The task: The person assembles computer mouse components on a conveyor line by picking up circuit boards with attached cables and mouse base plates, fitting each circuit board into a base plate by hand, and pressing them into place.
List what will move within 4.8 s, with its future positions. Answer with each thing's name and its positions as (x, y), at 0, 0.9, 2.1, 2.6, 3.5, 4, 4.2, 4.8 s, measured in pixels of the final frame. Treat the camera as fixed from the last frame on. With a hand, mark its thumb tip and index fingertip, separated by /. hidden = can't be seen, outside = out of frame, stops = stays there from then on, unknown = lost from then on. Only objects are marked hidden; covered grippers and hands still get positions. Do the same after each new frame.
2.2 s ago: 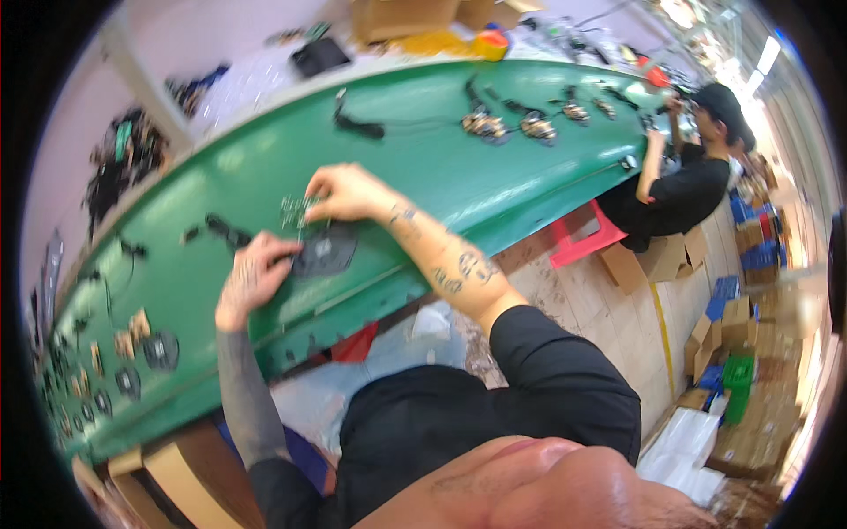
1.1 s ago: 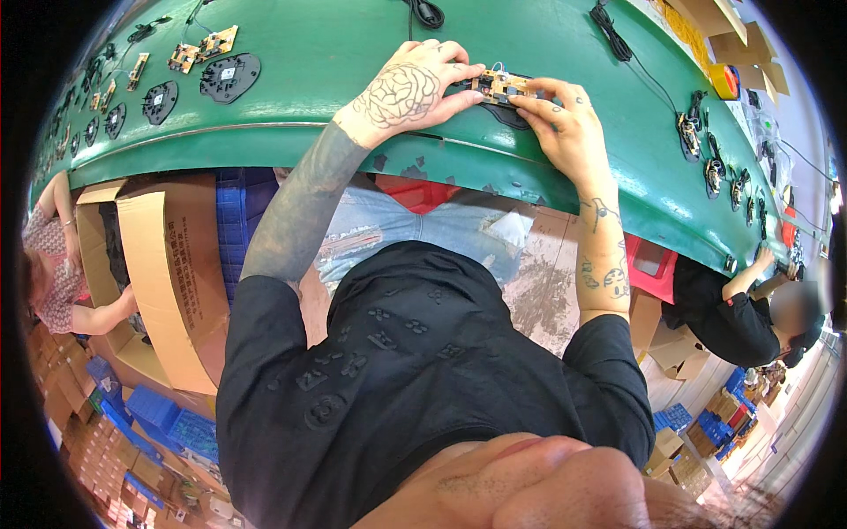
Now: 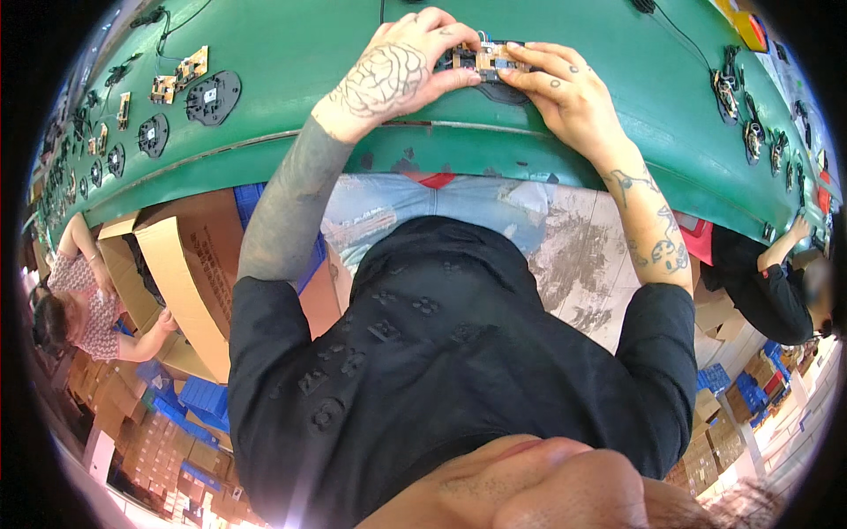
black mouse base plate: (500, 82) (504, 84) (488, 95) (725, 104) stops
circuit board with cable: (491, 61) (490, 79) (467, 86) (722, 93) stops
black mouse base plate: (213, 98) (213, 98) (213, 98) (233, 93) (411, 69) (436, 71) (436, 71) (445, 71)
circuit board with cable: (193, 65) (193, 65) (193, 65) (193, 65) outside (462, 5) (445, 17) (455, 7)
left hand: (474, 81)/(473, 46) (438, 64)/(438, 56) (466, 62)/(457, 49) (237, 104)/(213, 88) (400, 89)/(379, 45) (386, 36)/(377, 23) (377, 49)/(366, 45) (399, 55)/(386, 48)
right hand: (526, 87)/(503, 72) (523, 66)/(524, 51) (507, 80)/(500, 59) (382, 3)/outside outside (486, 11)/outside (464, 18)/outside (458, 16)/outside

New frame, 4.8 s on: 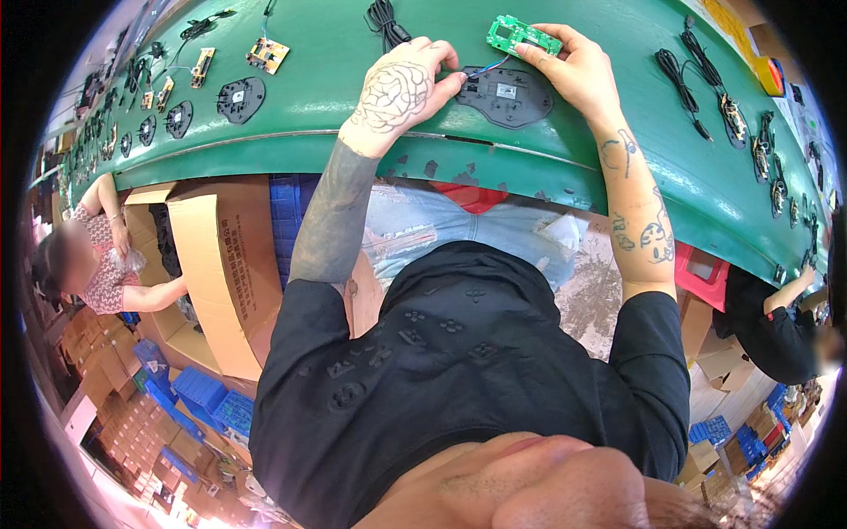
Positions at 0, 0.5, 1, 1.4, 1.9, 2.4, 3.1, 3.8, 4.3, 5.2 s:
black mouse base plate: (504, 95) (511, 97) (514, 105) (521, 108) (524, 108) (524, 108) (536, 111) (547, 113) (550, 113) hidden
circuit board with cable: (523, 38) (504, 67) (502, 86) (511, 87) (513, 88) (513, 88) (531, 94) (539, 98) (540, 98) hidden
left hand: (461, 76)/(449, 68) (466, 70)/(478, 62) (467, 77)/(488, 65) (483, 97)/(487, 72) (496, 104)/(493, 79) (505, 102)/(494, 76) (515, 104)/(516, 71) (524, 112)/(525, 80) (490, 87)/(491, 81) (451, 63)/(440, 50)
right hand: (517, 49)/(537, 30) (526, 74)/(513, 58) (531, 106)/(514, 90) (537, 113)/(520, 98) (554, 118)/(530, 100) (556, 111)/(533, 92) (560, 117)/(550, 91) (562, 108)/(563, 99) (563, 105)/(565, 95) (607, 83)/(613, 67)

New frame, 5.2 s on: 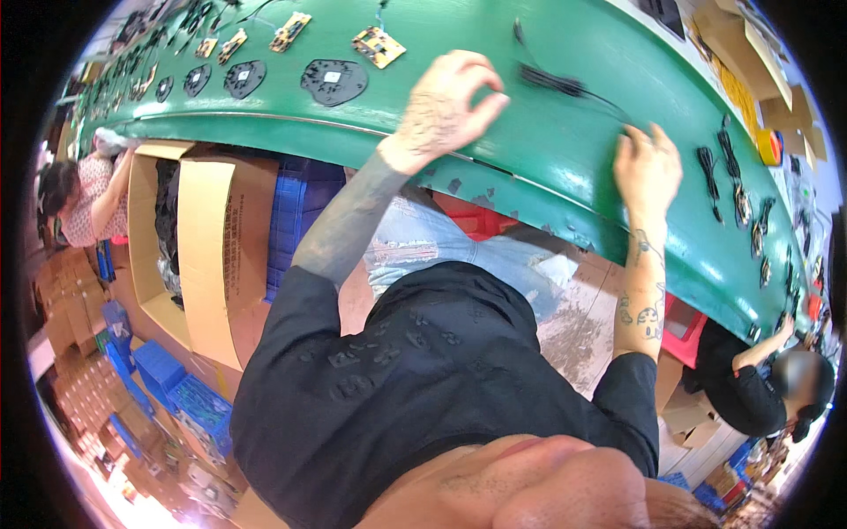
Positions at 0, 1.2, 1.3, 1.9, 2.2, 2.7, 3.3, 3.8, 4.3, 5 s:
black mouse base plate: (333, 81) (333, 81) (333, 81) (333, 81) (534, 131) (540, 132) (529, 137) (534, 141) (562, 156) (566, 152)
circuit board with cable: (379, 46) (572, 94) (575, 86) (567, 82) (560, 96) (565, 88) (523, 116) (529, 125) (559, 136) (565, 134)
left hand: (496, 97)/(490, 84) (520, 112)/(522, 80) (518, 113)/(523, 86) (488, 94)/(477, 90) (491, 114)/(478, 107) (497, 114)/(513, 103) (494, 114)/(518, 100) (496, 127)/(516, 112) (528, 147)/(526, 120) (535, 142)/(533, 115)
right hand: (620, 140)/(628, 126) (579, 76)/(559, 66) (578, 72)/(556, 62) (551, 90)/(558, 69) (545, 97)/(552, 78) (548, 90)/(559, 71) (544, 138)/(529, 120) (551, 153)/(538, 131) (554, 164)/(543, 136) (554, 161)/(555, 129)

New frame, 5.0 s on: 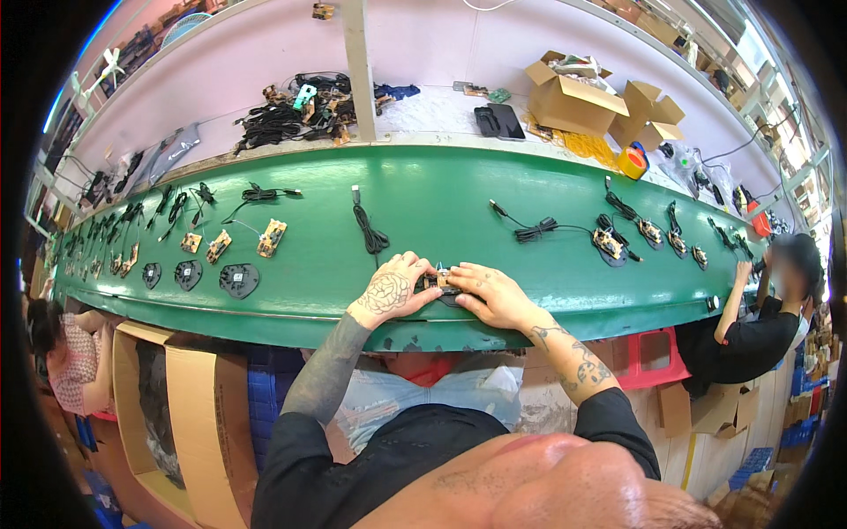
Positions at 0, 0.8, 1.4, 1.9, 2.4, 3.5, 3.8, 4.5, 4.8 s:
black mouse base plate: (449, 292) (452, 293) (448, 298) (480, 291) (484, 293) (481, 290) (475, 297) (548, 242) (548, 242)
circuit board with cable: (442, 280) (445, 281) (442, 289) (472, 282) (477, 285) (477, 283) (474, 285) (545, 234) (545, 234)
black mouse base plate: (240, 279) (240, 279) (240, 279) (240, 279) (240, 279) (240, 279) (240, 279) (266, 284) (296, 292)
circuit board with cable: (271, 238) (271, 238) (271, 238) (271, 238) (271, 238) (271, 238) (271, 238) (271, 238) (293, 237)
left hand: (438, 293)/(429, 273) (441, 297)/(433, 276) (439, 306)/(433, 278) (435, 288)/(435, 282) (440, 291)/(442, 284) (445, 296)/(455, 283) (453, 290)/(462, 278) (253, 295)/(244, 271) (285, 304)/(273, 280)
right hand: (457, 302)/(449, 277) (463, 287)/(462, 280) (460, 302)/(458, 284) (483, 294)/(480, 273) (481, 298)/(479, 277) (490, 294)/(488, 272) (481, 296)/(475, 274) (378, 257)/(372, 233) (294, 244)/(298, 216)

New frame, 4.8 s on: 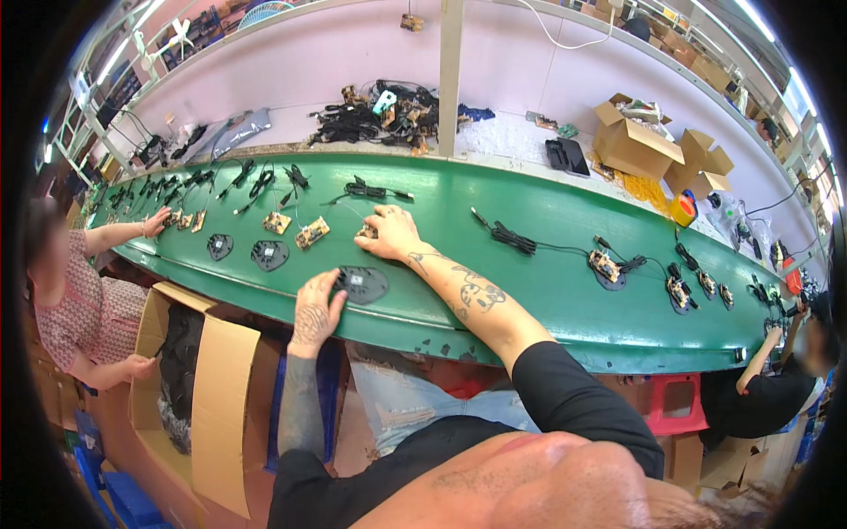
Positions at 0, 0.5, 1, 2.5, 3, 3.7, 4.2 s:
black mouse base plate: (360, 284) (460, 298) (472, 301) (481, 302) (486, 308) (491, 313) (495, 310)
circuit board with cable: (369, 231) (485, 235) (509, 246) (486, 259) (478, 296) (483, 300) (487, 298)
left hand: (342, 295)/(335, 270) (444, 313)/(438, 283) (462, 271)/(456, 269) (449, 293)/(465, 283) (456, 299)/(467, 279) (474, 315)/(472, 291) (480, 312)/(474, 289)
right hand: (360, 240)/(367, 213) (495, 211)/(471, 223) (504, 255)/(500, 246) (495, 265)/(491, 251) (498, 311)/(485, 300) (512, 317)/(490, 307) (511, 314)/(499, 302)

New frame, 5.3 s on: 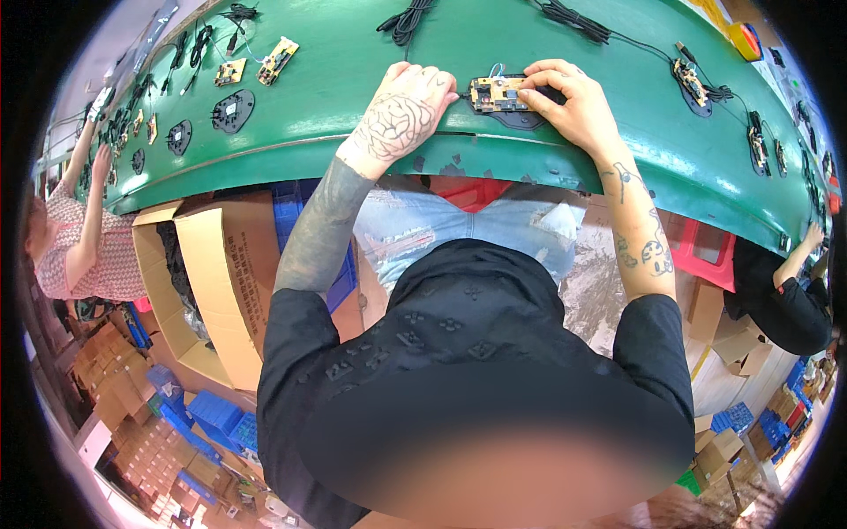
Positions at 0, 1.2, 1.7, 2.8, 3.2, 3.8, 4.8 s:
black mouse base plate: (513, 107) (625, 53) (672, 90) stops
circuit board with cable: (500, 94) hidden (669, 79) stops
black mouse base plate: (233, 111) (233, 111) (291, 109) (491, 95) (491, 96) (498, 97) (509, 105)
circuit board with cable: (278, 60) (278, 60) (278, 66) (505, 12) (508, 29) (501, 41) (484, 78)
left hand: (450, 97)/(450, 91) (327, 64)/(308, 47) (280, 115)/(269, 96) (480, 108)/(482, 89) (475, 69)/(462, 37) (454, 87)/(439, 86) (470, 86)/(487, 74)
right hand: (524, 94)/(528, 84) (609, 52)/(620, 39) (315, 58)/(304, 33) (499, 37)/(489, 22) (522, 37)/(498, 26) (497, 52)/(510, 46) (524, 99)/(518, 81)

